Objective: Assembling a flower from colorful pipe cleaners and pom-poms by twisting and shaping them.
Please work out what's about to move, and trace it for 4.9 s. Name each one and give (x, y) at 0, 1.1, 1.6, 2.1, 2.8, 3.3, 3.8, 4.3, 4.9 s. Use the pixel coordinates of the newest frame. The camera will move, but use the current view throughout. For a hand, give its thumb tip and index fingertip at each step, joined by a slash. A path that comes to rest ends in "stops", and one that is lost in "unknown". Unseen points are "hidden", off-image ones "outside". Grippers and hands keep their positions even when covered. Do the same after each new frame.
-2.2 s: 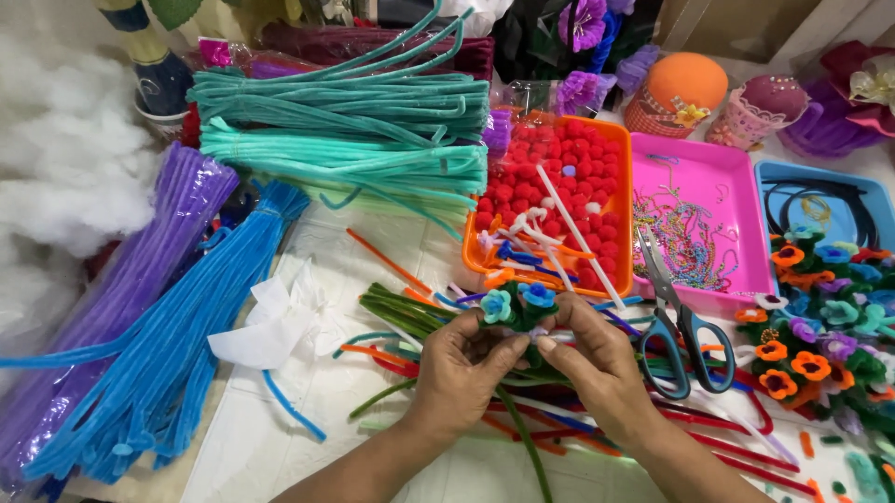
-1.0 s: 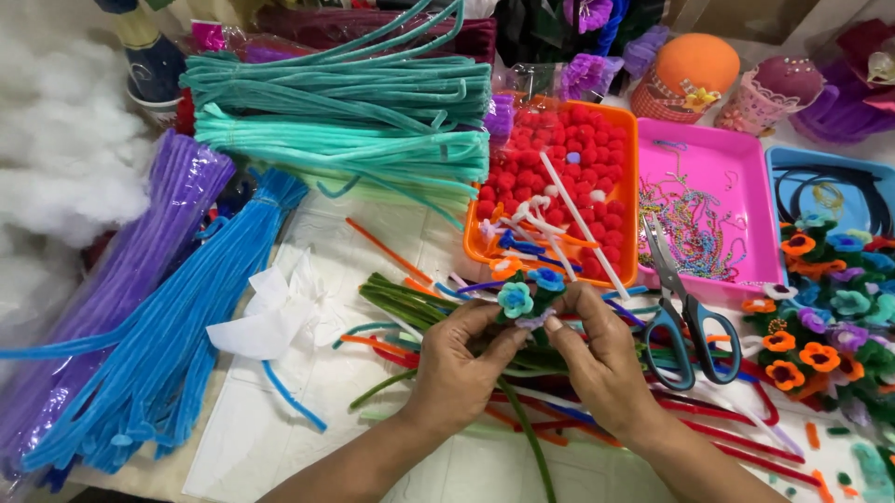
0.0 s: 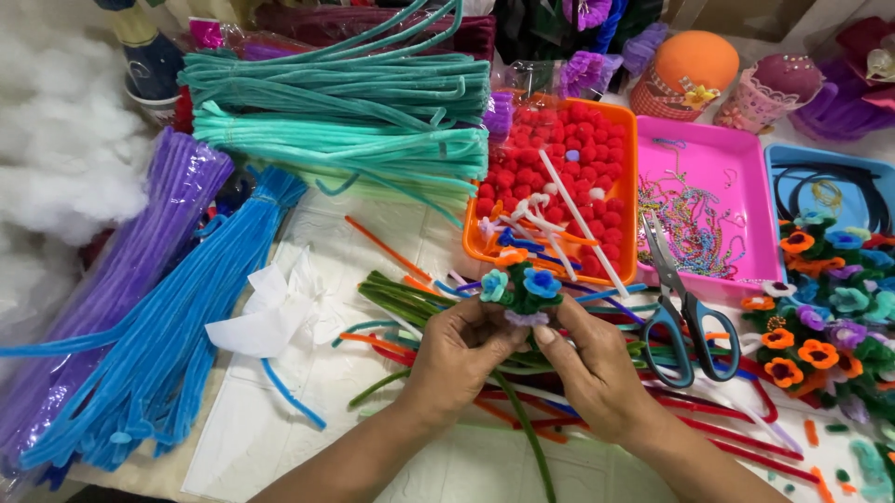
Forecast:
left hand: (526, 331)/(527, 320) (525, 341)/(534, 329) (529, 330)/(527, 322) (523, 328)/(529, 321) (520, 331)/(524, 321) (527, 330)/(529, 320) (516, 326)/(518, 317) (513, 330)/(520, 323) (507, 319)/(514, 321)
right hand: (539, 330)/(520, 306) (550, 319)/(547, 320) (542, 323)/(530, 311) (536, 328)/(533, 337) (533, 332)/(532, 336) (541, 328)/(548, 350) (530, 328)/(536, 334) (528, 329)/(537, 340) (524, 323)/(520, 327)

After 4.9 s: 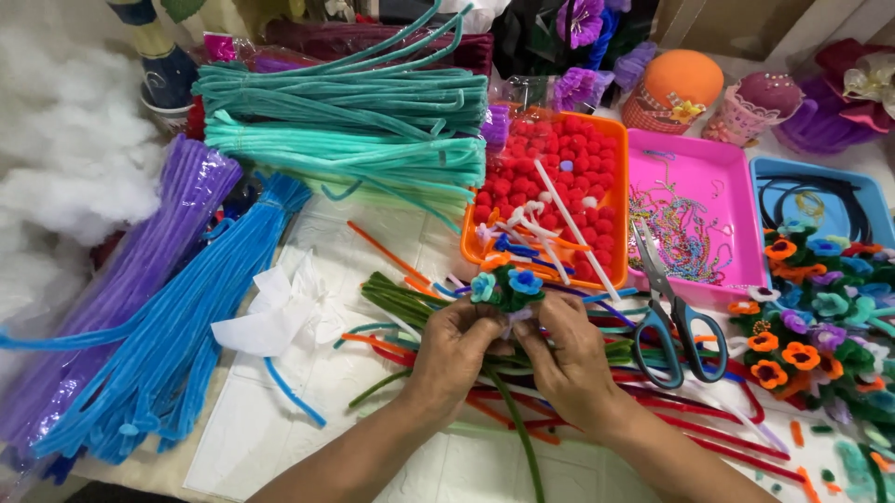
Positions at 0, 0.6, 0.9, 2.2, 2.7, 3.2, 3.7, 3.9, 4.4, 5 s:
small pipe-cleaner bouquet with teal, blue and orange flowers: (506, 291) (511, 275) (508, 273) (522, 284) (522, 286) (506, 281) (499, 278) (500, 279) (504, 292) (524, 314)
left hand: (502, 320)/(509, 322) (517, 310)/(511, 304) (515, 313)/(502, 298) (525, 322)/(513, 315) (516, 314)/(515, 309) (516, 306)/(508, 304) (523, 312)/(511, 302) (524, 318)/(511, 304) (528, 321)/(519, 304) (522, 322)/(531, 319)
right hand: (518, 322)/(515, 327) (526, 312)/(526, 336) (524, 317)/(517, 331) (538, 311)/(529, 312) (537, 314)/(524, 313) (525, 317)/(526, 326) (527, 311)/(512, 307) (527, 311)/(511, 317) (534, 312)/(518, 316) (545, 320)/(542, 293)

